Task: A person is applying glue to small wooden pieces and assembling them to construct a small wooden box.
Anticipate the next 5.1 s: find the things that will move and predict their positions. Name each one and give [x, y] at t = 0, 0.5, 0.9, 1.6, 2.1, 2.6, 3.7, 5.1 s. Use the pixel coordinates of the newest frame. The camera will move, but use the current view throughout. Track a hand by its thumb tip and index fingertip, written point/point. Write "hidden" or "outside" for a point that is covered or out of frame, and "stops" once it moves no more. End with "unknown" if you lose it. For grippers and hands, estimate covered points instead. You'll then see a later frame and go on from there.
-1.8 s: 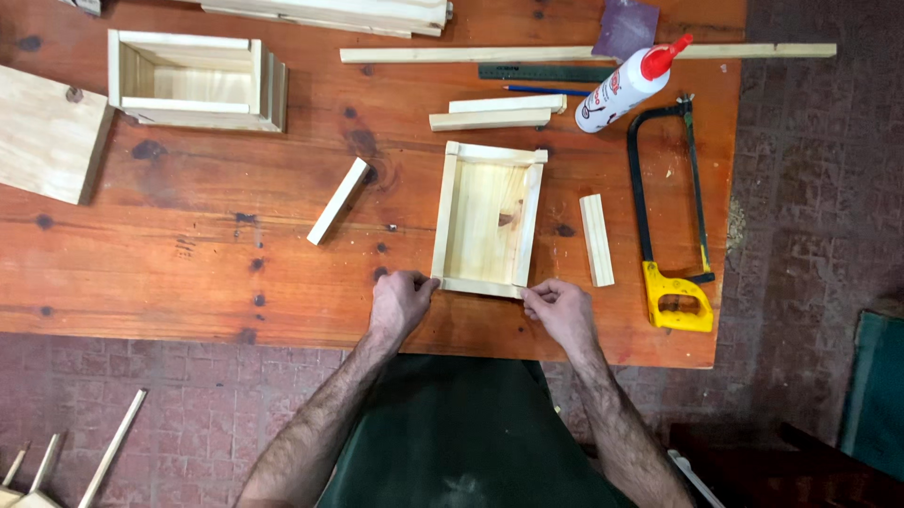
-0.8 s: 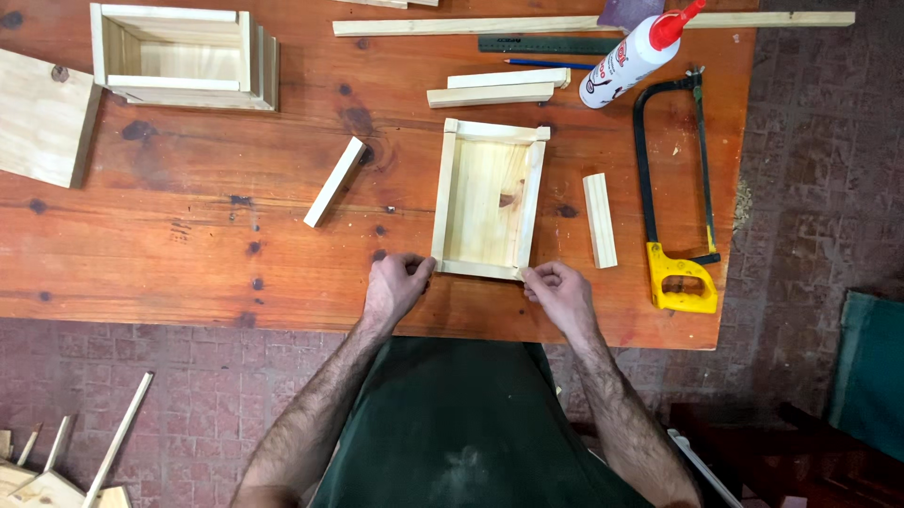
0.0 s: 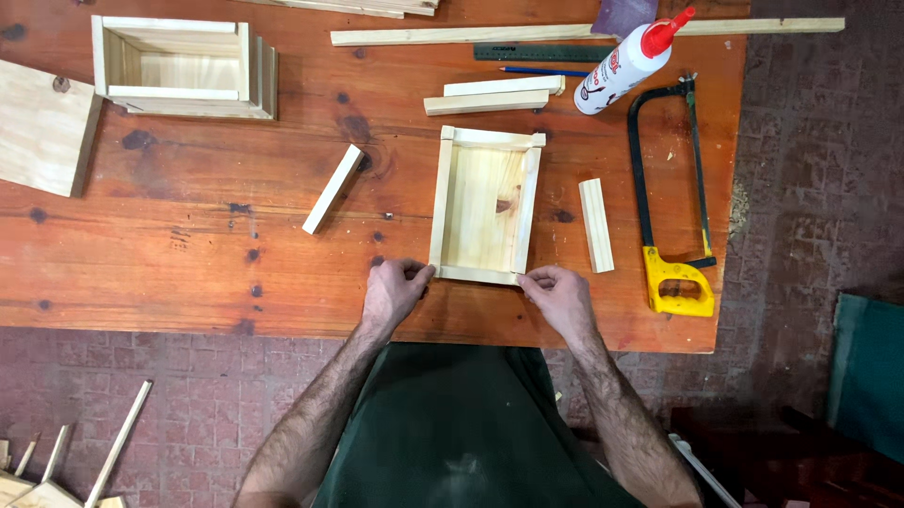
white glue bottle with red cap: [624, 68] [624, 68] [624, 68] [624, 68] [624, 68] [624, 68] [604, 123] [546, 167]
left hand: [434, 271]/[429, 275] [434, 265]/[430, 279] [427, 259]/[424, 271] [423, 250]/[420, 257] [409, 189]/[414, 204] [428, 137]/[425, 120] [588, 61]/[592, 31] [477, 54]/[476, 75]
right hand: [521, 278]/[527, 278] [521, 277]/[526, 279] [527, 269]/[532, 278] [540, 263]/[541, 268] [561, 238]/[566, 233] [606, 150]/[627, 131] [576, 147]/[615, 96] [532, 207]/[566, 150]

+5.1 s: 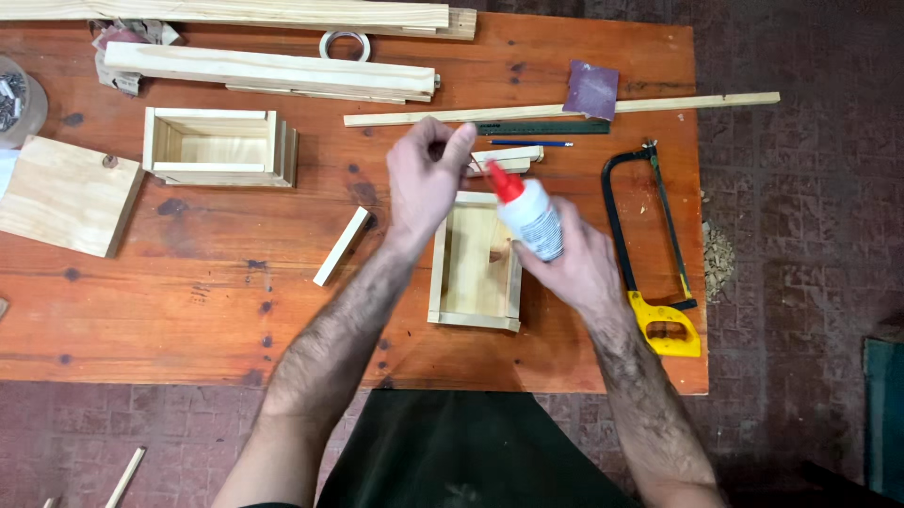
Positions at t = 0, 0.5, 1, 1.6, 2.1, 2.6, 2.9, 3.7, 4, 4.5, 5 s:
white glue bottle with red cap: [530, 217] [553, 218] [557, 236] [571, 258] [552, 255] [544, 261] [544, 262] [550, 264] [553, 264] stops
tiny wooden cube: hidden hidden hidden [442, 197] [488, 200] [495, 206] [499, 210] [496, 223] [497, 230] [497, 236] [495, 240]
left hand: [466, 130]/[466, 144] [474, 179]/[478, 173] [492, 209]/[484, 192] [443, 206]/[445, 193] [483, 200]/[487, 187] [486, 201]/[499, 197] [490, 204]/[504, 198] [487, 218]/[500, 213] [490, 224]/[501, 220] [489, 232]/[502, 227] [489, 235]/[501, 231]
right hand: [520, 251]/[545, 202] [528, 247]/[566, 206] [542, 243]/[562, 214] [554, 269]/[576, 240] [541, 276]/[562, 245] [535, 280]/[554, 250] [537, 279]/[555, 251] [549, 281]/[563, 255] [552, 280]/[567, 252] [556, 285]/[571, 258] [556, 285]/[574, 264]

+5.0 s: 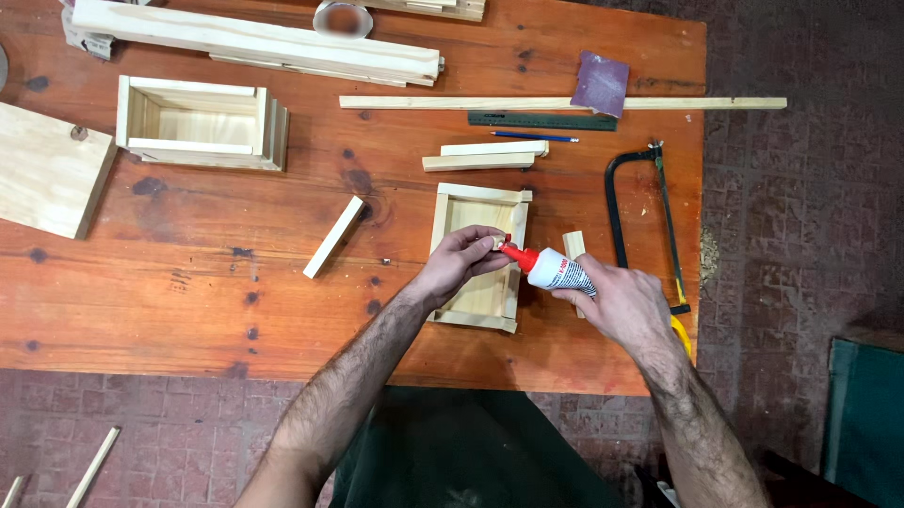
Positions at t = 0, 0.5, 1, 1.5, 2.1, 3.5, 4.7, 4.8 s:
white glue bottle with red cap: [558, 272] [557, 272] [556, 271] [558, 272] [558, 273] [555, 276] [613, 288] [614, 287]
tiny wooden cube: [497, 243] [496, 243] [494, 245] [492, 247] [490, 250] [488, 250] [444, 188] [444, 188]
left hand: [491, 238]/[503, 233] [490, 238]/[502, 235] [489, 239]/[503, 235] [486, 243]/[498, 238] [485, 244]/[496, 239] [481, 245]/[495, 240] [446, 197]/[449, 183] [445, 198]/[448, 183]
right hand: [559, 295]/[577, 273] [558, 296]/[583, 277] [560, 296]/[584, 277] [562, 297]/[584, 276] [561, 296]/[584, 276] [555, 301]/[577, 272] [598, 285]/[620, 284] [598, 285]/[622, 283]

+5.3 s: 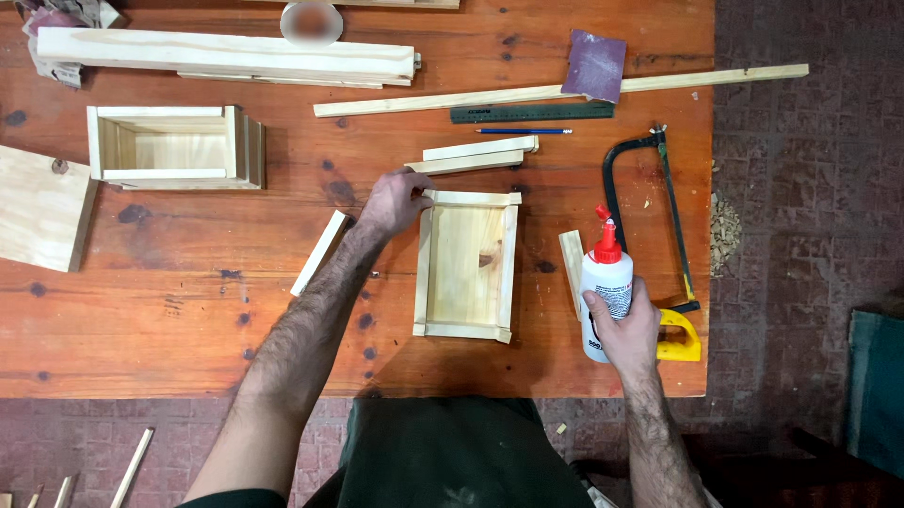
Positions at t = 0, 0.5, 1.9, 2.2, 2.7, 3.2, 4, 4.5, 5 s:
white glue bottle with red cap: [606, 294] [603, 295] [609, 300] [607, 299] [609, 298] [604, 298] [580, 299] [552, 314] [545, 312]
tiny wooden cube: [516, 198] [516, 198] [516, 198] [516, 198] [516, 198] [516, 198] [533, 238] [503, 266] [487, 272]
left hand: [431, 204]/[433, 188] [432, 204]/[431, 188] [427, 192]/[426, 185] [427, 193]/[426, 185] [428, 192]/[427, 183] [501, 199]/[498, 179] [526, 237]/[538, 223] [495, 265]/[511, 252] [478, 268]/[496, 256]
right hand: [587, 294]/[615, 287] [581, 294]/[610, 287] [590, 302]/[618, 296] [589, 300]/[616, 294] [588, 298]/[618, 294] [588, 298]/[615, 291] [562, 314]/[594, 289] [544, 342]/[566, 304] [544, 342]/[562, 304]

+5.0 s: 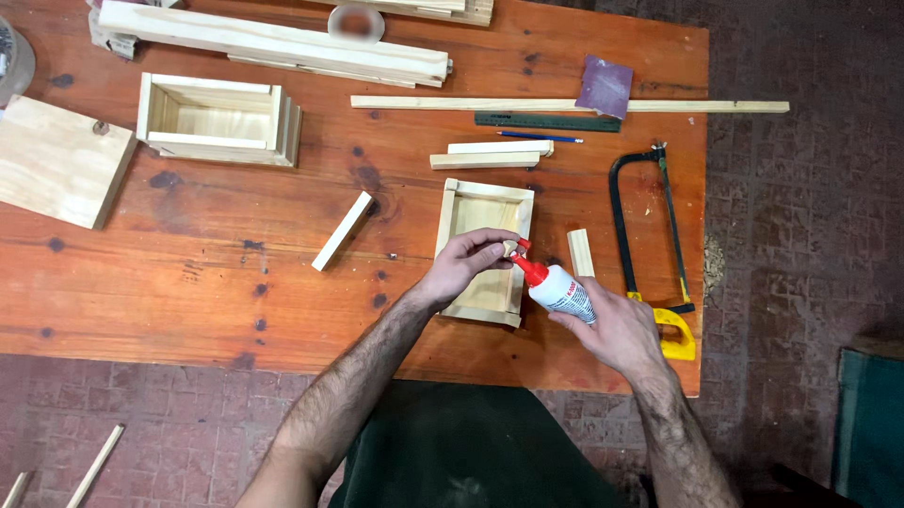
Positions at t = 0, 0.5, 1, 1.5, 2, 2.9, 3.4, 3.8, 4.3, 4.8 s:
tiny wooden cube: [510, 248] [505, 255] [503, 258] [498, 258] [499, 260] [497, 264] [496, 266] stops
left hand: [502, 244]/[518, 234] [497, 250]/[511, 238] [496, 255]/[510, 244] [491, 254]/[505, 244] [491, 256]/[506, 245] [489, 259]/[505, 250] [488, 264]/[502, 254] stops
right hand: [558, 319]/[575, 285] [563, 318]/[576, 289] [562, 316]/[583, 296] [562, 315]/[583, 295] [562, 315]/[585, 296] [560, 318]/[584, 299] [562, 320]/[586, 297] [561, 317]/[582, 296] [566, 321]/[587, 302] [571, 319]/[592, 306]

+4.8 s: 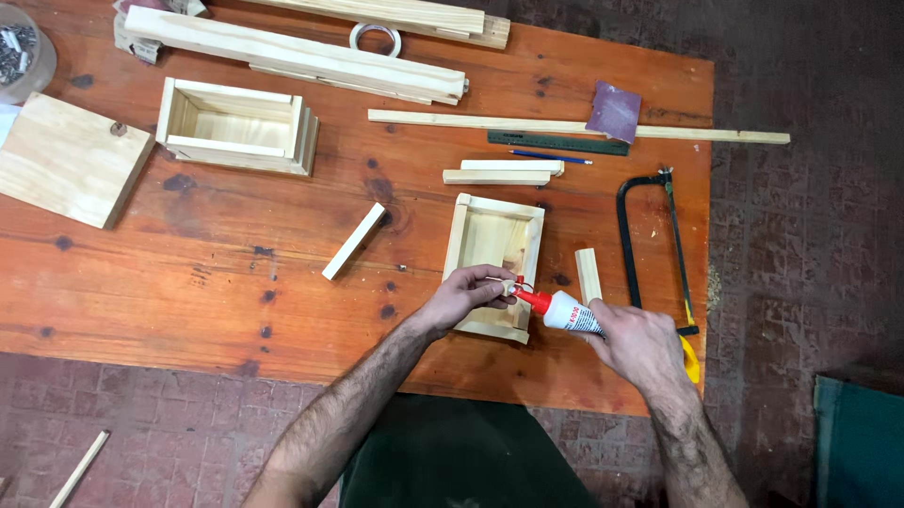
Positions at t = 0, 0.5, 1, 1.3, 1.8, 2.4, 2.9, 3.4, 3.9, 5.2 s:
white glue bottle with red cap: [571, 313] [573, 317] [574, 314] [587, 298] [626, 223] [628, 204] [622, 212] stops
tiny wooden cube: [507, 288] [512, 292] [510, 291] [503, 276] [523, 210] [544, 215] stops
left hand: [501, 285]/[512, 275] [507, 288]/[518, 279] [505, 286]/[517, 281] [495, 272]/[510, 267] [528, 218]/[526, 206] [545, 223]/[547, 215] [540, 226]/[539, 218] [541, 223]/[542, 216] [530, 224]/[532, 213] [539, 218]/[543, 206]
right hand: [580, 337]/[601, 324] [584, 343]/[604, 328] [580, 338]/[603, 323] [582, 322]/[616, 312] [613, 223]/[633, 209] [616, 202]/[645, 188] [600, 208]/[624, 193] [592, 222]/[645, 205] [552, 231]/[550, 211] [566, 257]/[560, 244]

